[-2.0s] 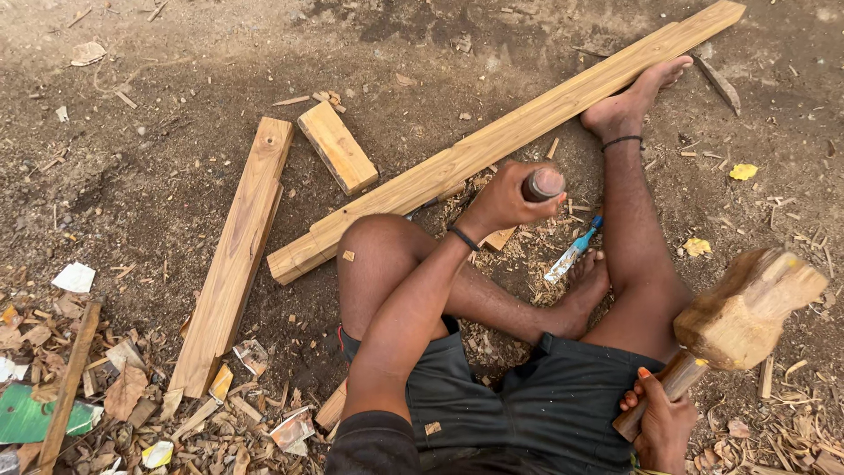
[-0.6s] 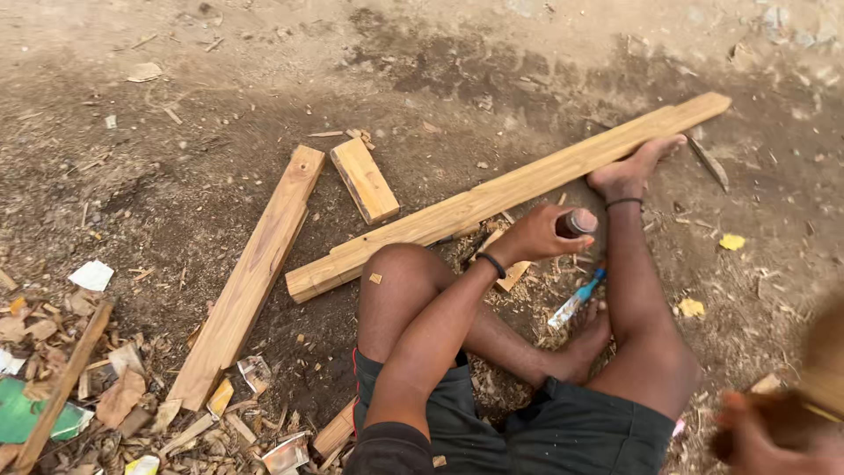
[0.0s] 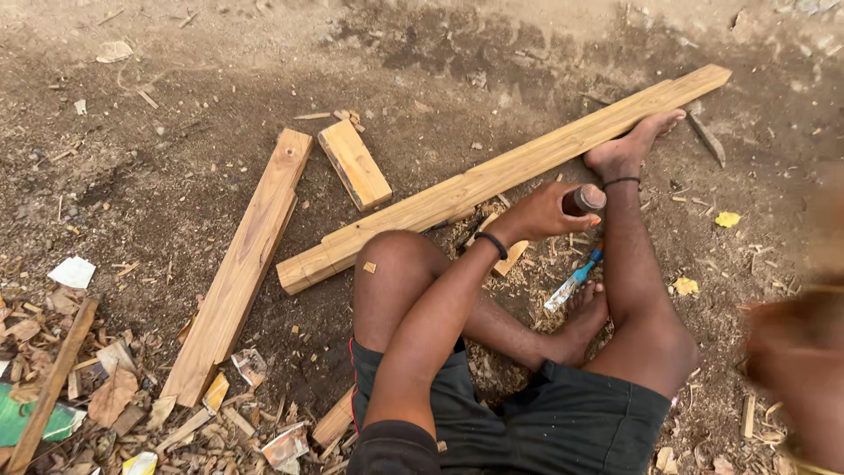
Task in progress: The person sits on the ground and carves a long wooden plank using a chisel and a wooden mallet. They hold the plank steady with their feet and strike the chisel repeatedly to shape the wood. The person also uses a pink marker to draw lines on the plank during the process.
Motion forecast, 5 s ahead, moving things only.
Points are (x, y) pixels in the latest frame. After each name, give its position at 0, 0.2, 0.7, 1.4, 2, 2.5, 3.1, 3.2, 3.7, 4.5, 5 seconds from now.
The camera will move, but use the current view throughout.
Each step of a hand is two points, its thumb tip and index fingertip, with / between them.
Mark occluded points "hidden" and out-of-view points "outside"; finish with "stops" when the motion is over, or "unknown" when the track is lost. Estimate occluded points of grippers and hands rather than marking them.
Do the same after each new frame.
chisel with dark round handle: (582, 201) (587, 200) (585, 187) (571, 264) (581, 177) (548, 209) (539, 198) (559, 230) (549, 225) (538, 237) (544, 225)
large wooden mallet: (811, 290) (663, 239) (700, 278) (753, 333) (716, 358) (718, 344) (734, 347) (763, 356) (781, 362) (812, 373) (610, 246)
left hand: (598, 222)/(592, 206) (602, 220)/(601, 190) (598, 213)/(596, 197) (584, 282)/(578, 265) (602, 187)/(592, 171) (572, 226)/(553, 221) (568, 211)/(552, 212) (573, 243)/(559, 236) (567, 248)/(561, 235) (555, 258)/(548, 245) (556, 252)/(555, 228)
right hand: (656, 152)/(664, 149) (661, 347)/(689, 343) (678, 113)/(641, 100) (693, 146)/(660, 123) (713, 109)/(674, 91) (702, 105)/(663, 90) (698, 108)/(665, 99) (692, 109)/(653, 89) (696, 117)/(656, 91) (692, 129)/(651, 101) (637, 327)/(663, 302)

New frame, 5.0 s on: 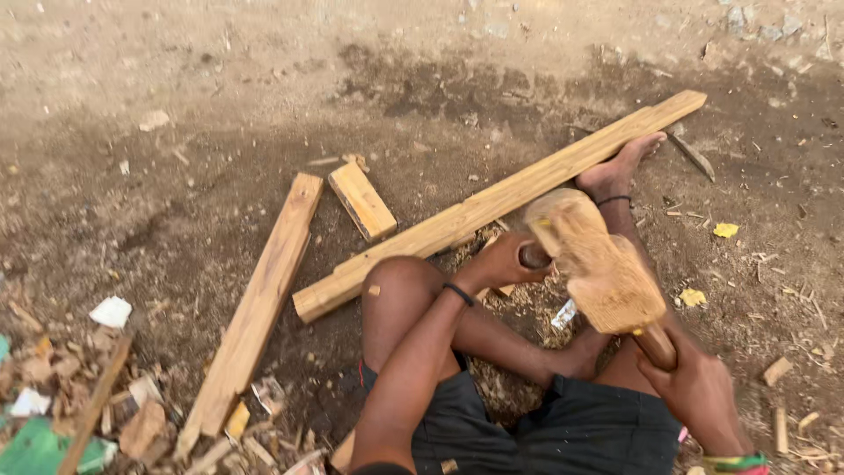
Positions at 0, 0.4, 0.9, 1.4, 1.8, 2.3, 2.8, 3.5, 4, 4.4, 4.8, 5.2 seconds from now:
chisel with dark round handle: (533, 256) (539, 252) (503, 260) (540, 230) (555, 240) (531, 217) (543, 224) (544, 222) (572, 253) (572, 249) (549, 239) (551, 238)
large wooden mallet: (603, 273) (716, 317) (692, 369) (787, 441) (763, 388) (783, 416) (801, 437) (797, 429) (793, 431) (792, 417) (765, 335) (735, 245)
left hand: (546, 281)/(543, 259) (557, 271)/(548, 263) (536, 265)/(523, 254) (571, 245)/(548, 228) (581, 260)/(564, 243) (559, 228)/(545, 230) (568, 236)/(557, 231) (567, 234)/(558, 233) (585, 271)/(582, 248) (583, 268)/(580, 246) (572, 255)/(563, 241) (569, 255)/(563, 229)
right hand: (640, 351)/(663, 324) (626, 266)/(630, 258) (670, 142)/(636, 127) (666, 142)/(632, 136) (665, 139)/(632, 136) (670, 139)/(650, 139) (669, 141)/(634, 131) (667, 139)/(639, 137) (662, 141)/(644, 143) (662, 141)/(642, 139) (657, 144)/(633, 138) (619, 246)/(648, 231)

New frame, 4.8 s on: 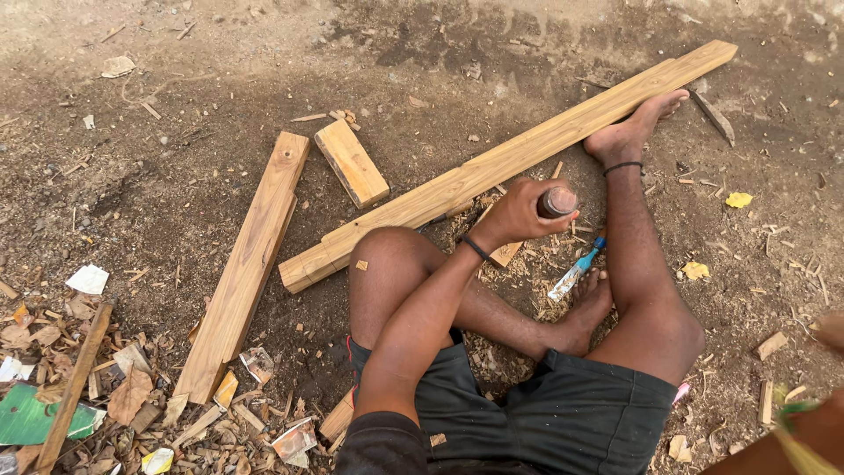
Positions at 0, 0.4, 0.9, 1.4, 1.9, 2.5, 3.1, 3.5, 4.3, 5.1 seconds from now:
chisel with dark round handle: (555, 203) (557, 203) (549, 197) (549, 199) (554, 193) (573, 210) (568, 188) (576, 212) (577, 135) (543, 193)
large wooden mallet: (770, 311) (758, 218) (831, 336) (617, 213) (635, 230) (660, 253) (646, 261) (640, 265) (645, 342) (659, 320)
left hand: (579, 222)/(570, 207) (576, 222)/(572, 193) (563, 223)/(559, 203) (567, 222)/(566, 201) (573, 219)/(563, 208) (586, 223)/(584, 203) (583, 209)/(575, 189) (591, 220)/(584, 202) (593, 150)/(573, 156) (569, 211)/(554, 204)
right hand: (686, 96)/(660, 87) (630, 212)/(664, 196) (679, 103)/(645, 84) (628, 253)/(664, 233) (679, 97)/(643, 72) (644, 349)/(686, 338) (678, 109)/(645, 89) (654, 362)/(686, 343) (625, 423)/(643, 419) (700, 82)/(679, 73)

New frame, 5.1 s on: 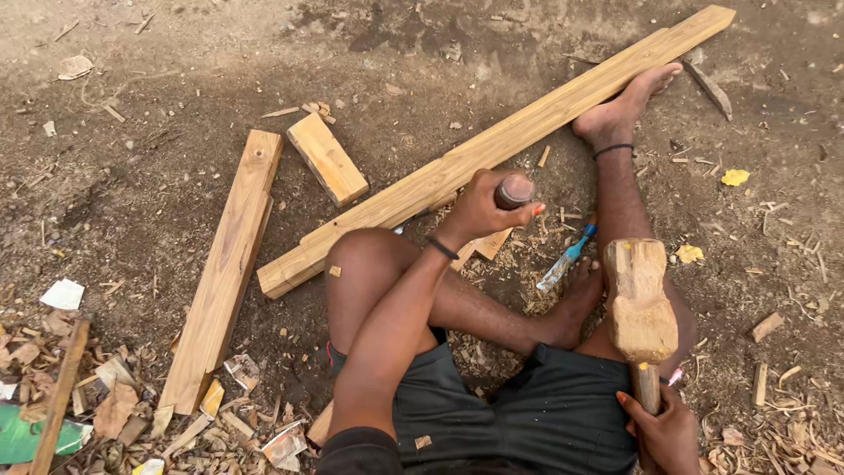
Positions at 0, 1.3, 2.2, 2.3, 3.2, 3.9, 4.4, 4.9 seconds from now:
chisel with dark round handle: (513, 193) (525, 226) (518, 225) (505, 236) (509, 184) (536, 213) (556, 217) (537, 188)
large wooden mallet: (641, 313) hidden (677, 226) (588, 240) (677, 306) (681, 300) (675, 295) (703, 300)
left hand: (538, 211)/(524, 203) (542, 244)/(537, 229) (532, 251)/(529, 235) (521, 262)/(518, 244) (540, 165)/(519, 165) (557, 231)/(545, 210) (566, 237)/(563, 208) (561, 207)/(551, 196)
right hand: (678, 71)/(661, 61) (659, 91)/(642, 81) (665, 312)/(702, 318) (622, 338)/(652, 318) (629, 386)/(637, 399) (676, 82)/(648, 66) (671, 77)/(663, 65) (672, 75)/(661, 68)

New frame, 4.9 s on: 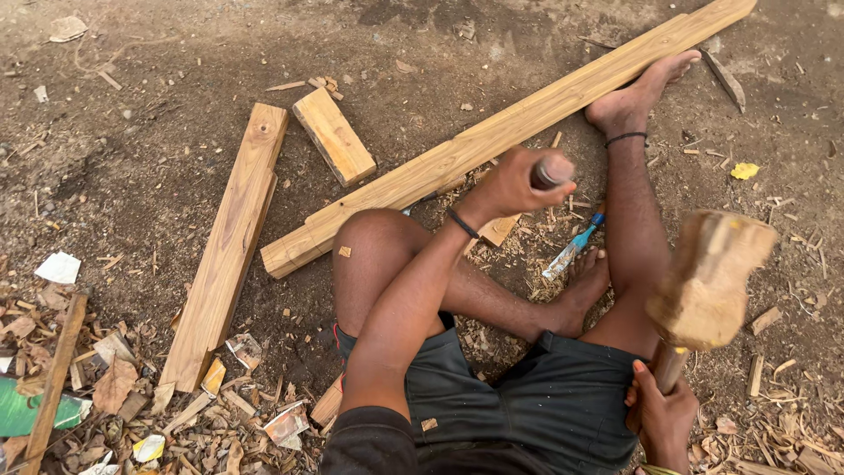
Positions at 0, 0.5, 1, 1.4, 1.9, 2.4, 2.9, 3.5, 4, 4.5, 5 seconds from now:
chisel with dark round handle: (550, 173) (551, 178) (550, 175) (556, 193) (536, 174) (540, 162) (540, 179) (556, 188) (554, 160) (567, 166) (556, 154)
large wooden mallet: (705, 290) (687, 269) (665, 244) (643, 219) (628, 188) (614, 159) (630, 189) (648, 224) (653, 220) (657, 217) (664, 212)
left hand: (574, 193)/(564, 182) (572, 196)/(562, 175) (570, 193)/(564, 163) (569, 217)/(570, 193) (555, 193)/(547, 172) (558, 187)/(556, 164) (556, 207)/(551, 184) (572, 213)/(572, 182) (570, 178)/(564, 163) (576, 189)/(577, 172) (571, 169)/(566, 149)
right hand: (694, 56)/(680, 48) (696, 60)/(671, 45) (687, 58)/(676, 51) (640, 311)/(675, 304) (681, 70)/(649, 42) (634, 267)/(676, 245) (687, 76)/(645, 37) (639, 329)/(677, 323) (688, 73)/(652, 45) (636, 330)/(675, 322) (688, 66)/(644, 44)

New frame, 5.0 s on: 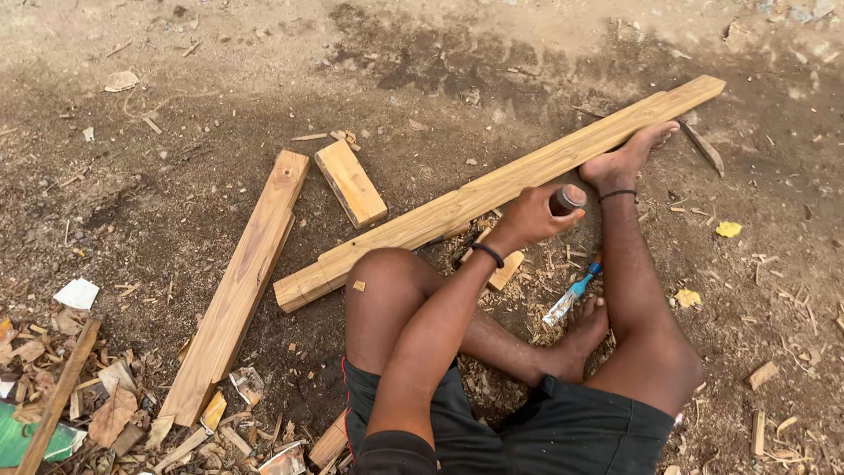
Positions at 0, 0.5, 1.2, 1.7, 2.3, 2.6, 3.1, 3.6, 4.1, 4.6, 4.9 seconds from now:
chisel with dark round handle: (567, 201) (563, 207) (589, 155) (503, 188) (586, 229) (581, 227) (592, 231) (585, 221) (594, 224) (588, 210) (601, 221)
large wooden mallet: (668, 255) (674, 251) (733, 365) (741, 364) (744, 361) (746, 366) (749, 362) (742, 351) (758, 348) (792, 349) (817, 350)
left hand: (582, 214)/(576, 197) (574, 223)/(573, 209) (607, 175)/(589, 172) (544, 187)/(530, 192) (607, 250)/(595, 227) (606, 244)/(591, 230) (612, 248)/(602, 233) (604, 236)/(593, 220) (608, 243)/(602, 213) (606, 232)/(600, 200) (615, 245)/(610, 216)
right hand: (677, 128)/(636, 109) (683, 384)/(714, 391) (706, 126)/(671, 109) (707, 115)/(675, 119) (702, 115)/(676, 113) (699, 117)/(686, 108) (699, 116)/(672, 108) (690, 116)/(675, 106) (693, 116)/(670, 107) (693, 121)/(669, 112) (690, 122)/(661, 112)

